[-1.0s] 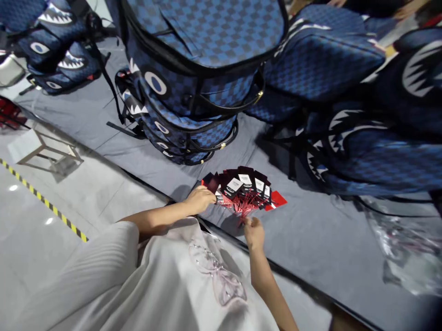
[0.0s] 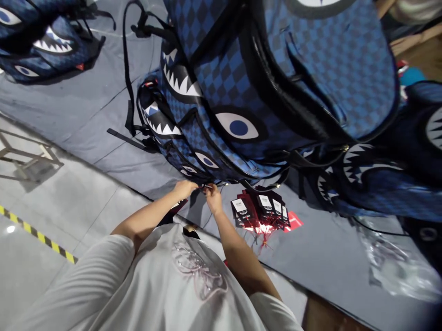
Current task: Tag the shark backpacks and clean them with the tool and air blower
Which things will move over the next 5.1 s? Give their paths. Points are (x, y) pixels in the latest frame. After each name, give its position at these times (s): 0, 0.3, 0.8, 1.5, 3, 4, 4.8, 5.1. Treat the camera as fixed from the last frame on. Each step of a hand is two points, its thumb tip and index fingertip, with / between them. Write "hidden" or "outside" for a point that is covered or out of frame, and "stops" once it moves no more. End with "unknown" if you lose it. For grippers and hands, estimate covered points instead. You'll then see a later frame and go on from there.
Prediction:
dark red hang tag with white label: (178, 206) (181, 202) (191, 203) (194, 202) (189, 203) (186, 201) stops
left hand: (195, 188)/(200, 188) (201, 189)/(202, 189) (192, 192)/(196, 188) (203, 188)/(205, 188) (202, 191)/(201, 189) (204, 191)/(201, 190) stops
right hand: (208, 189)/(206, 184) (212, 188)/(210, 189) (216, 181)/(214, 185) (209, 185)/(208, 188) (207, 190)/(204, 191) (209, 190)/(211, 189) stops

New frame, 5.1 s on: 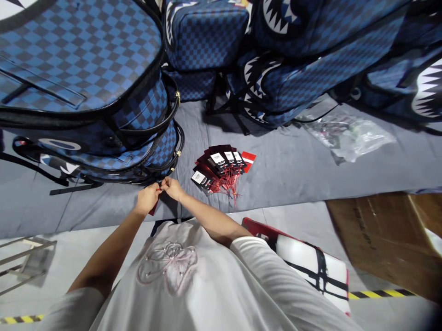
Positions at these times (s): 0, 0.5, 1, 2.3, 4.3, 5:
dark red hang tag with white label: (200, 179) (200, 179) (200, 177) (185, 196) (157, 201) (156, 205)
left hand: (159, 190)/(158, 190) (174, 189)/(176, 184) (219, 190)/(223, 191) (184, 193)/(188, 194) (144, 192)/(146, 180) (144, 191)/(149, 187)
right hand: (163, 187)/(163, 186) (203, 184)/(201, 180) (223, 193)/(218, 190) (207, 178)/(205, 178) (161, 163)/(162, 160) (149, 182)/(150, 186)

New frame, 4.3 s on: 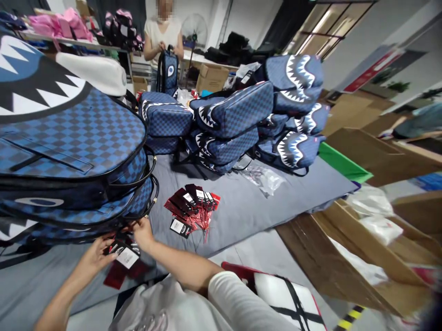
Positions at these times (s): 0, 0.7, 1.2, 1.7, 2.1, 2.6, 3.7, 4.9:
left hand: (113, 247)/(116, 232) (115, 245)/(121, 240) (120, 238)/(122, 233) (122, 238)/(128, 235) (117, 244)/(124, 241) (119, 245)/(125, 241) (117, 244)/(120, 245) (118, 242)/(122, 241)
right hand: (137, 210)/(138, 206) (122, 233)/(123, 237) (126, 232)/(129, 231) (124, 234)/(126, 234) (122, 241)/(128, 242) stops

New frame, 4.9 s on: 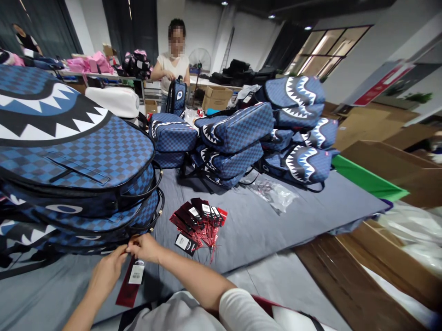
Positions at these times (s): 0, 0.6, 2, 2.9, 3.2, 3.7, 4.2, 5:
dark red hang tag with white label: (184, 243) (184, 243) (184, 243) (167, 246) (157, 246) (120, 272) (101, 283) (105, 282)
left hand: (122, 255)/(126, 253) (122, 255)/(124, 255) (150, 262)/(153, 257) (189, 251)/(189, 251) (178, 260)/(178, 264) (118, 278)/(127, 273) (92, 262)/(100, 251) (114, 252)/(122, 246)
right hand: (127, 251)/(130, 253) (126, 251)/(130, 253) (204, 244)/(201, 246) (195, 251)/(190, 251) (199, 248)/(197, 249) (152, 248)/(152, 244) (126, 240)/(130, 231) (133, 239)/(132, 239)

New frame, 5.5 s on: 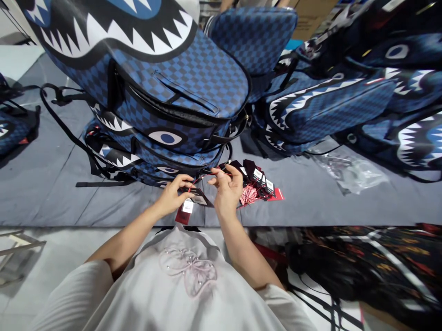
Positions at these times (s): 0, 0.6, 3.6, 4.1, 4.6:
left hand: (192, 196)/(193, 182) (189, 186)/(195, 185) unknown
right hand: (220, 172)/(225, 168) (205, 181)/(205, 185) unknown

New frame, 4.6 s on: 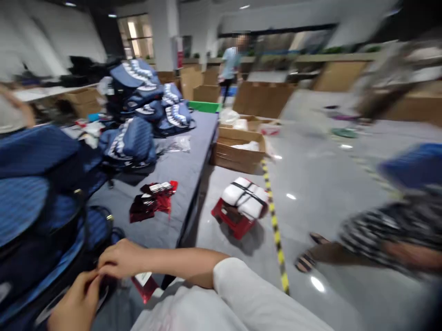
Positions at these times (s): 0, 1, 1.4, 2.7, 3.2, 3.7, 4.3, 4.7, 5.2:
dark red hang tag with white label: (144, 281) (142, 286) (142, 286) (126, 283) hidden hidden hidden hidden hidden
dark red hang tag with white label: hidden hidden hidden (141, 227) (160, 229) outside (96, 307) (93, 283) (68, 291)
right hand: (96, 277)/(100, 275) (107, 267)/(108, 260) (114, 260)/(114, 256) (165, 218)/(162, 220) (154, 211)/(150, 211) (51, 268)/(56, 262) (70, 247)/(67, 249) (60, 223)/(69, 214) (38, 264)/(50, 266)

